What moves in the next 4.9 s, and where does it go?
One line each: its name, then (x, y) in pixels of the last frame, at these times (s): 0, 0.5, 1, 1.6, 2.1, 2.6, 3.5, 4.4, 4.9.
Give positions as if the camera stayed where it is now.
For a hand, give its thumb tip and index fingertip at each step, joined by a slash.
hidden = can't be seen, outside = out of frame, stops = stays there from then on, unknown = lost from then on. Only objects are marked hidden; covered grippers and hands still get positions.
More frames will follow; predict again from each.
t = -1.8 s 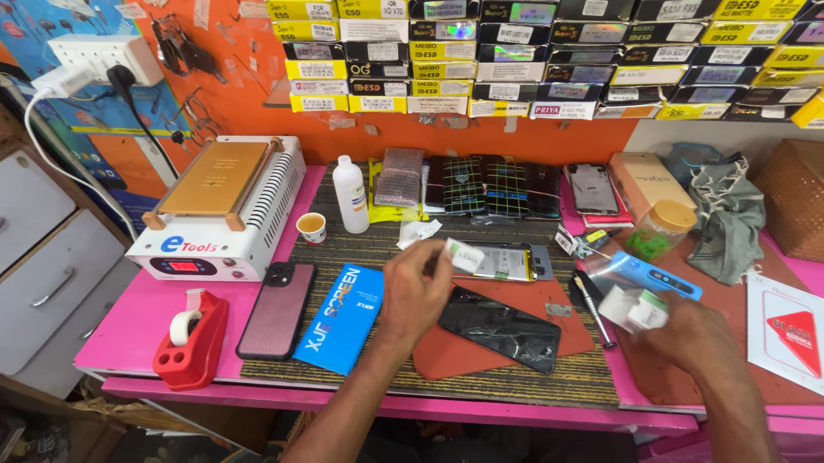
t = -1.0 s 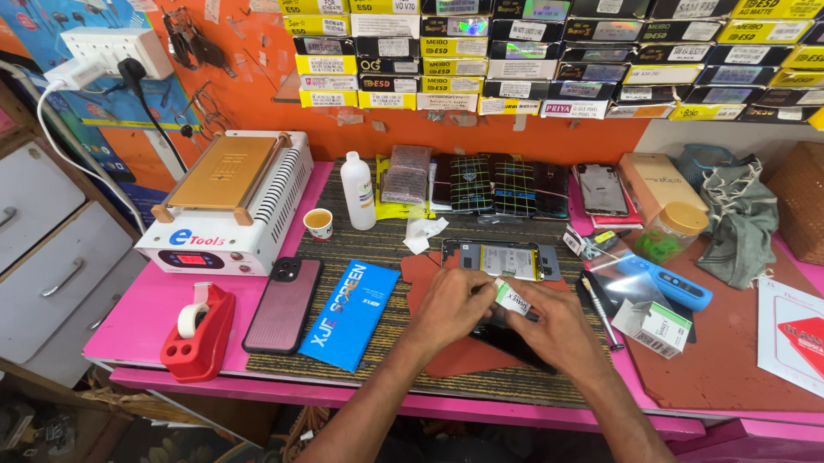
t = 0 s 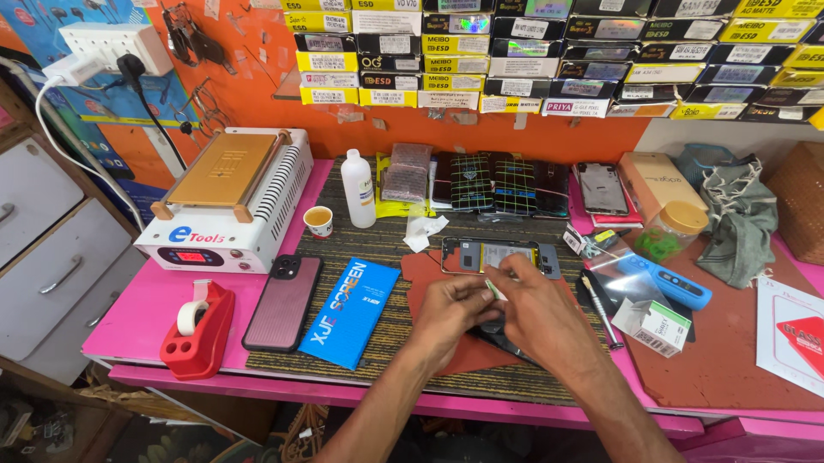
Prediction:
small white and green blade pack: (494, 289) (483, 288) (498, 283) (499, 289) (502, 287) (496, 287) (496, 289) (518, 230) (523, 234)
paper blade wrapper: hidden hidden hidden hidden hidden hidden (466, 283) (477, 285) (439, 285)
left hand: (489, 293)/(498, 283) (479, 292)/(490, 288) (480, 290)/(476, 285) (476, 286)/(473, 285) (495, 294)/(484, 287) (478, 295)/(488, 277) (473, 288)/(467, 281) (466, 285)/(468, 280) (421, 286)/(427, 279)
right hand: (510, 306)/(483, 270) (494, 297)/(483, 274) (504, 289)/(497, 274) (501, 296)/(490, 284) (506, 291)/(496, 280) (494, 290)/(496, 270) (501, 292)/(498, 283) (535, 230)/(540, 217) (450, 285)/(446, 277)

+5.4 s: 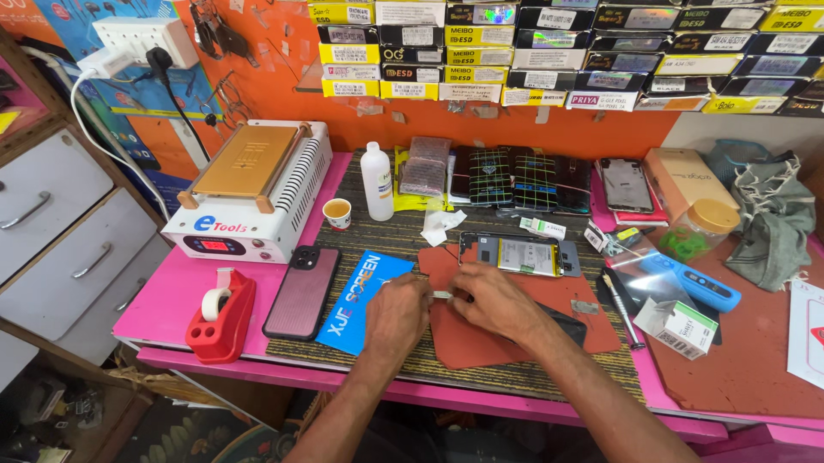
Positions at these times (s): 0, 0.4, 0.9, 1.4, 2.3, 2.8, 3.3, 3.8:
paper blade wrapper: (442, 295) (439, 291) (443, 288) (455, 290) (502, 292) (503, 292) (501, 297) (626, 283)
left hand: (424, 297)/(427, 296) (423, 286)/(420, 279) (429, 282)/(421, 273) (448, 278)/(445, 284) (495, 297)/(492, 288) (488, 286)/(484, 281) (496, 291)/(497, 296) (493, 288)/(491, 292)
right hand: (456, 301)/(457, 293) (462, 285)/(456, 285) (456, 284)/(452, 278) (473, 283)/(464, 280) (515, 294)/(518, 282) (521, 293)/(525, 282) (515, 295)/(516, 284) (634, 280)/(642, 262)

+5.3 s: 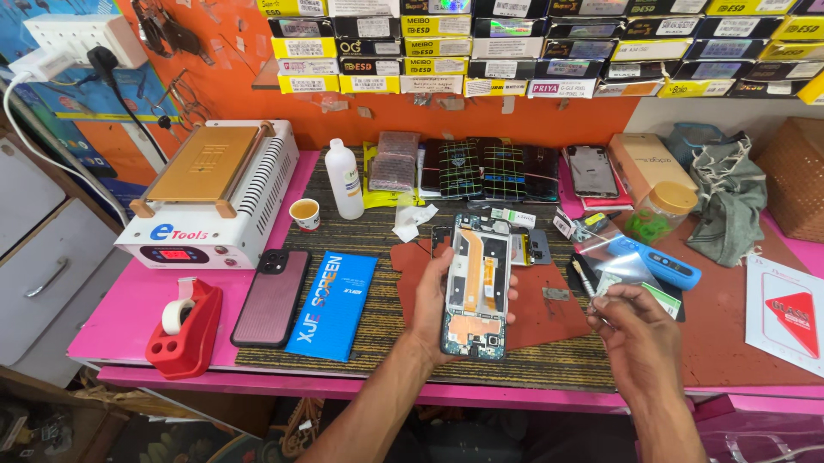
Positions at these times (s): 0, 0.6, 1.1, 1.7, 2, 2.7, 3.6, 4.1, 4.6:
thin razor blade: (596, 306) (547, 288) (506, 294) (508, 292) (507, 291) (507, 293) (504, 290) (506, 292) (502, 307)
left hand: (448, 250)/(503, 255) (484, 273)/(486, 264) (427, 253)/(480, 252) (430, 254)/(484, 252) (430, 254)/(484, 252) (433, 253)/(486, 255) (428, 251)/(483, 252) (430, 248)/(486, 252) (420, 248)/(484, 253)
right hand: (607, 301)/(613, 292) (556, 302)/(554, 289) (513, 305)/(513, 294) (513, 302)/(515, 290) (514, 303)/(515, 291) (511, 305)/(512, 295) (510, 305)/(513, 295) (511, 305)/(510, 294) (510, 318)/(509, 307)

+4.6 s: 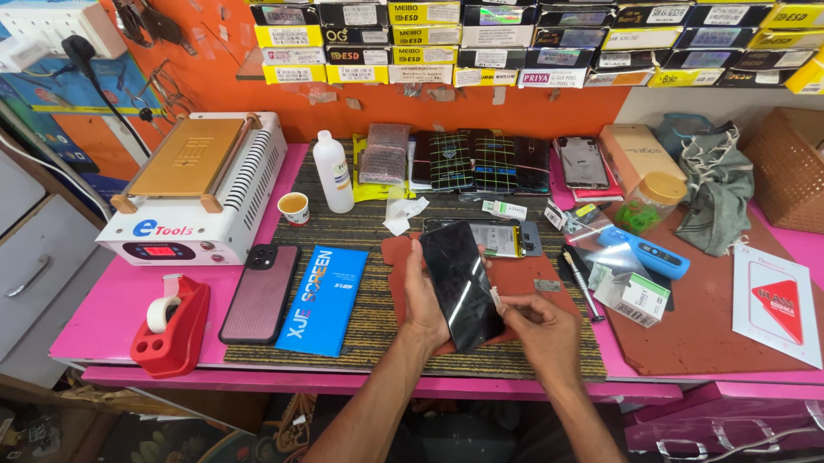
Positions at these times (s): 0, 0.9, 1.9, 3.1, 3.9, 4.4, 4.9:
black-screened phone assembly: (461, 286) (461, 286) (459, 288) (490, 294) (490, 294) (483, 293) (484, 292)
thin razor blade: (496, 298) (497, 296) (494, 299) (503, 276) (502, 277) (500, 275) (521, 272)
left hand: (412, 239)/(477, 244) (412, 239)/(472, 245) (406, 243)/(474, 253) (482, 298)/(481, 281) (485, 308)/(479, 265) (465, 308)/(476, 265) (466, 308)/(475, 258)
right hand: (503, 309)/(502, 298) (505, 308)/(503, 297) (499, 311)/(499, 300) (523, 279)/(514, 270) (524, 279)/(514, 270) (524, 289)/(517, 272) (538, 279)/(531, 266)

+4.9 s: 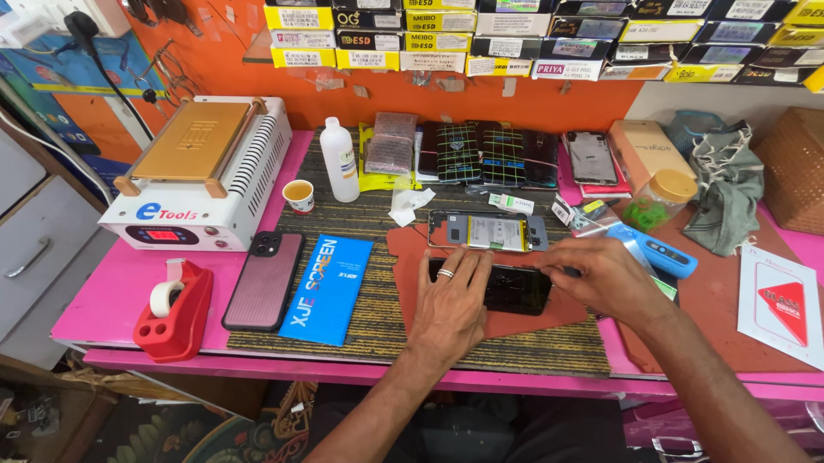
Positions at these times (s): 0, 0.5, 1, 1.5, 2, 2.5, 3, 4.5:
left hand: (473, 303)/(485, 252) (472, 306)/(484, 255) (475, 312)/(483, 254) (475, 310)/(485, 255) (474, 307)/(487, 261) (482, 314)/(496, 268) (502, 310)/(513, 273) (487, 305)/(500, 268)

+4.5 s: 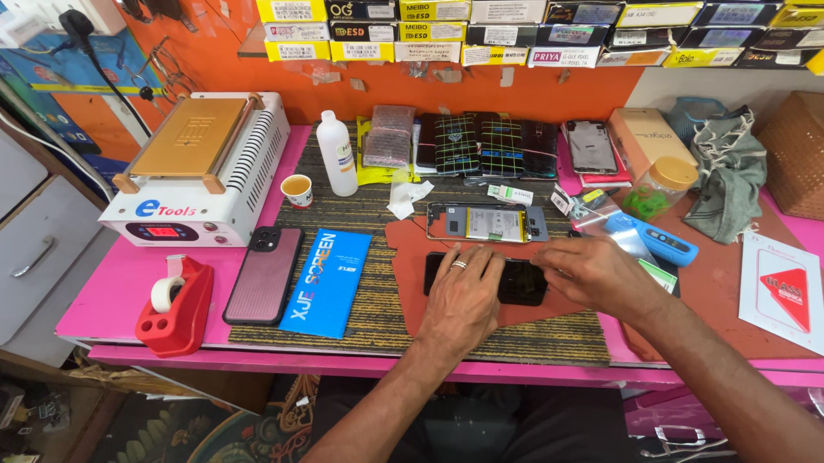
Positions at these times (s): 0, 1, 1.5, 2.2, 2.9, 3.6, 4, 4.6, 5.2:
thin razor blade: (528, 261) (529, 264) (529, 266) (535, 268) (538, 266) (567, 294) stops
clear plastic sheet: (611, 227) (611, 227) (611, 227) (611, 227) (611, 227) (611, 227) (611, 227) (616, 231) (638, 208)
left hand: (485, 294)/(497, 257) (487, 297)/(502, 259) (502, 294)/(511, 266) (508, 299)/(519, 273) (510, 293)/(521, 267) (511, 292)/(521, 272) stops
right hand: (548, 276)/(540, 261) (544, 265)/(536, 257) (545, 268)/(538, 262) (548, 267)/(537, 263) (551, 265)/(537, 260) (588, 280)/(572, 282) (595, 272)/(585, 268) (620, 268)/(657, 237) (649, 209)/(648, 201)

